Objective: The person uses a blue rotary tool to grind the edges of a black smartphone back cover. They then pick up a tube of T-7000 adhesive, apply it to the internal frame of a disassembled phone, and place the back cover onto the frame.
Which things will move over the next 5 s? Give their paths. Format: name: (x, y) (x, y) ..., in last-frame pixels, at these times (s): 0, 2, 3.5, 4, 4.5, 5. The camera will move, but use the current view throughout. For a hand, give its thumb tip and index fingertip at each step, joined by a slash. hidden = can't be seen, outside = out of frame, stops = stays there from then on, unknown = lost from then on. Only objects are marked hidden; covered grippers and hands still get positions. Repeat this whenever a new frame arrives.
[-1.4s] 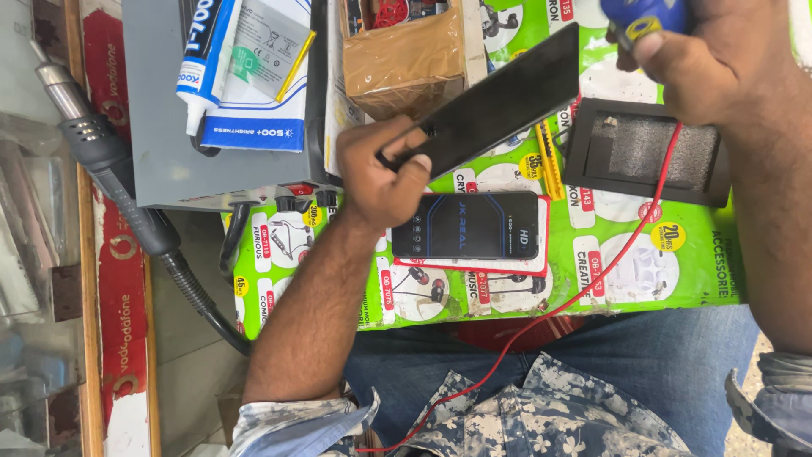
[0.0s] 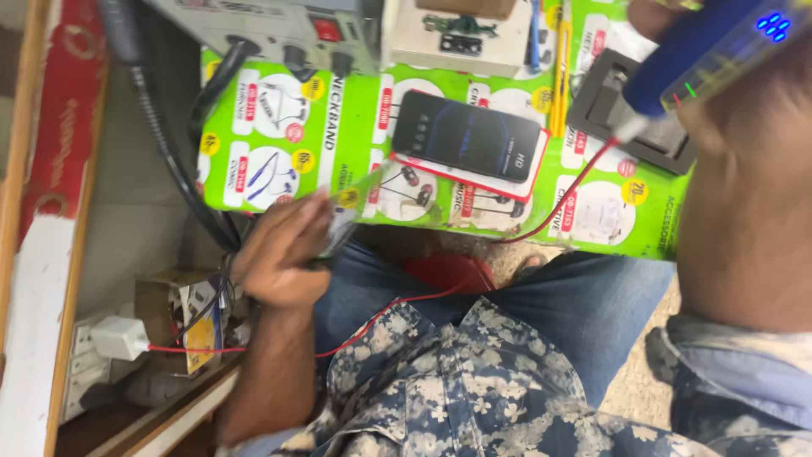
blue rotary tool with red cord: (717, 53) (284, 127) stops
black phone back cover: (353, 209) hidden outside stops
disassembled smartphone: (466, 137) (472, 160) (466, 150) (453, 158) (465, 167) (478, 156)
left hand: (314, 215)/(308, 196) (428, 191)/(449, 122) (386, 200)/(351, 167) (377, 194)/(352, 172) unknown

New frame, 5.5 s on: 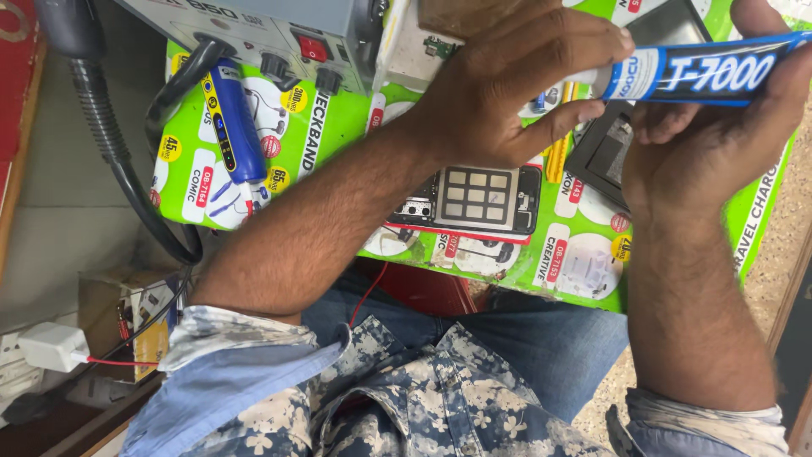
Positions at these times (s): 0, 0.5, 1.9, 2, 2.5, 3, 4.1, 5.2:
T-7000 adhesive tube: (704, 72) (688, 68) (791, 62) (735, 58) (546, 131) (504, 134) (510, 140) (568, 143)
small white glue cap: (584, 76) (599, 73) (526, 50) (480, 102) (415, 126) (366, 145) stops
left hand: (596, 108)/(621, 53) (580, 82)/(597, 61) (506, 86)/(486, 78) (474, 112)/(458, 104) (382, 175)/(378, 151) (417, 226)/(409, 190) (412, 222)/(402, 198) (414, 225)/(403, 195)
right hand: (804, 83)/(718, 46) (772, 78)/(680, 124) outside/(748, 62) outside/(736, 62) (595, 121)/(557, 107) (529, 126)/(513, 117) (529, 124)/(519, 124) (590, 125)/(577, 129)

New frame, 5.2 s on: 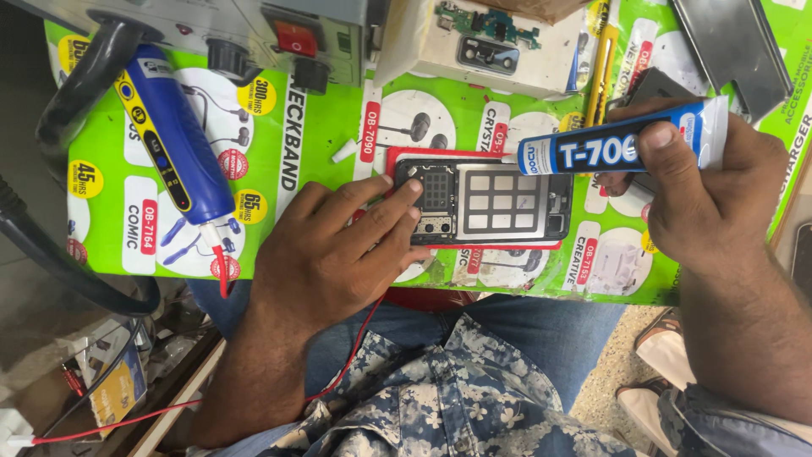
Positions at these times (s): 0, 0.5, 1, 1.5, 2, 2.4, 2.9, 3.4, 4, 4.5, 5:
T-7000 adhesive tube: (618, 145) (657, 155) (692, 171) (650, 245) (638, 288) (648, 288) (507, 207) (502, 213) (496, 251) (491, 271) (500, 279)
left hand: (421, 252)/(405, 217) (420, 256)/(407, 216) (419, 255)/(407, 216) (417, 254)/(405, 216) (420, 250)/(406, 213) (395, 231)/(384, 200) (357, 224)/(353, 200) (367, 227)/(362, 206) (379, 229)/(376, 209) (394, 234)/(395, 217) (386, 228)/(394, 204)
right hand: (657, 126)/(626, 123) (697, 138)/(665, 144) (733, 163)/(701, 157) (656, 250)/(686, 230) (648, 298)/(671, 276) (687, 312)/(672, 269) (522, 223)/(531, 184) (522, 229)/(526, 197) (519, 256)/(522, 227) (514, 279)/(522, 249) (526, 287)/(525, 258)

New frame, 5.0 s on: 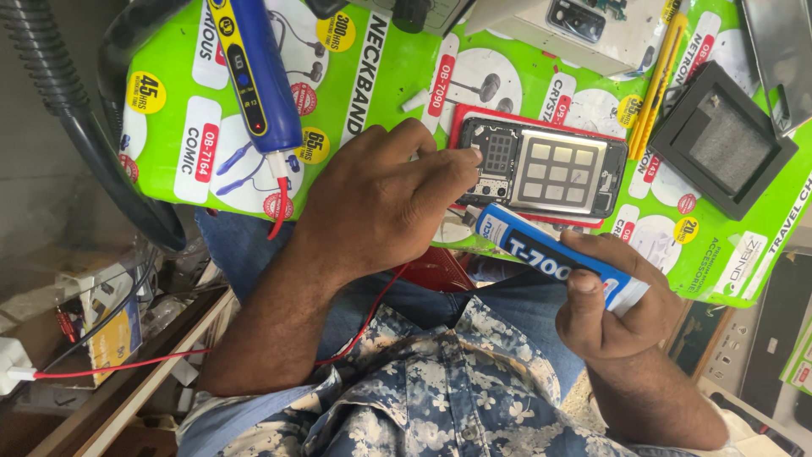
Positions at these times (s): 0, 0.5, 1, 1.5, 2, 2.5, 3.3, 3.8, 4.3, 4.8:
T-7000 adhesive tube: (558, 258) (592, 258) (630, 261) (656, 267) (687, 272) (764, 257) (784, 59) outside (807, 18) (797, 20)
small white glue cap: (415, 102) (415, 102) (415, 102) (415, 102) (415, 102) (415, 102) (468, 56) outside outside outside
left hand: (449, 187)/(467, 161) (446, 175)/(463, 159) (430, 177)/(465, 156) (427, 177)/(469, 155) (423, 177)/(467, 155) (413, 174)/(451, 157) (494, 71)/(508, 43) outside outside outside
right hand: (589, 268)/(585, 240) (629, 268)/(615, 240) (669, 269)/(652, 243) (697, 275)/(674, 250) (726, 276)/(702, 260) outside/(785, 250) outside/(806, 52) outside outside outside/(808, 20)

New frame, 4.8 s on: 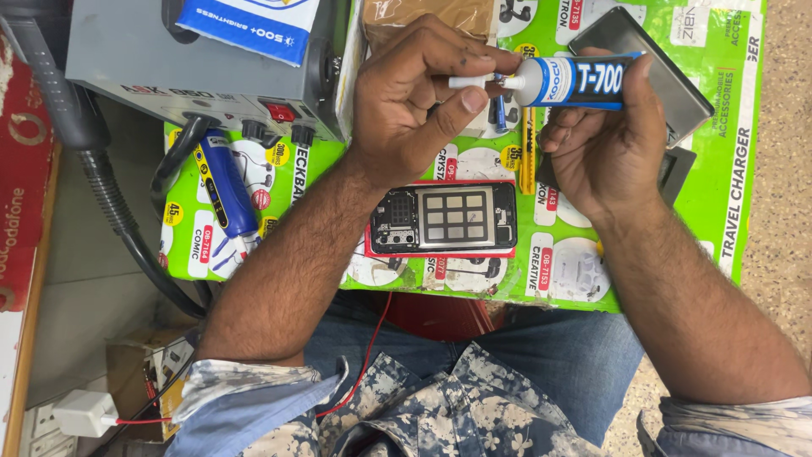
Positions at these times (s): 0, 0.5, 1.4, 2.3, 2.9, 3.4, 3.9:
small white glue cap: (467, 83) (460, 87) (489, 92) (487, 86) (478, 101) hidden hidden
left hand: (478, 95)/(478, 78) (474, 96)/(471, 82) (497, 100)/(505, 69) (492, 106)/(481, 89) (482, 110)/(452, 100) unknown
right hand: (656, 65)/(589, 79) (663, 69)/(598, 78) (664, 72)/(599, 83) (654, 76)/(594, 81) (690, 100)/(602, 82) (658, 101)/(590, 100) (650, 106)/(590, 112)

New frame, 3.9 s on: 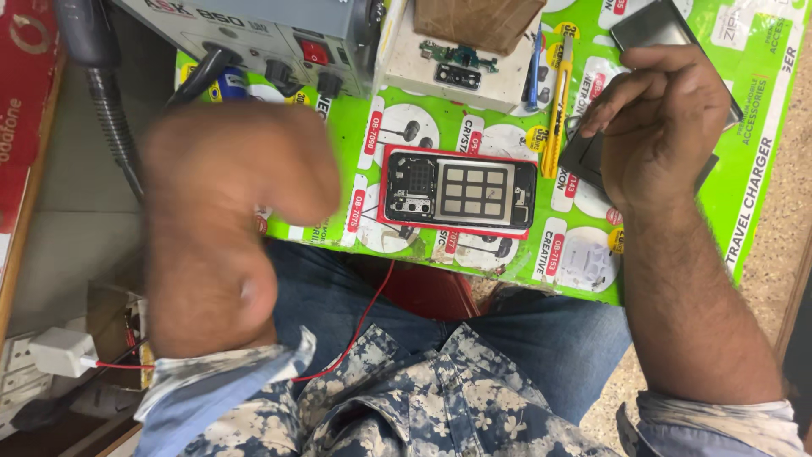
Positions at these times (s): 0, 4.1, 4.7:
black phone back cover: (670, 48) (590, 39) (586, 42)
small black camera lens cover: (458, 76) (417, 211) (415, 213)
right hand: (703, 75)/(632, 80) (437, 219)/(418, 216) (443, 219)/(412, 214)

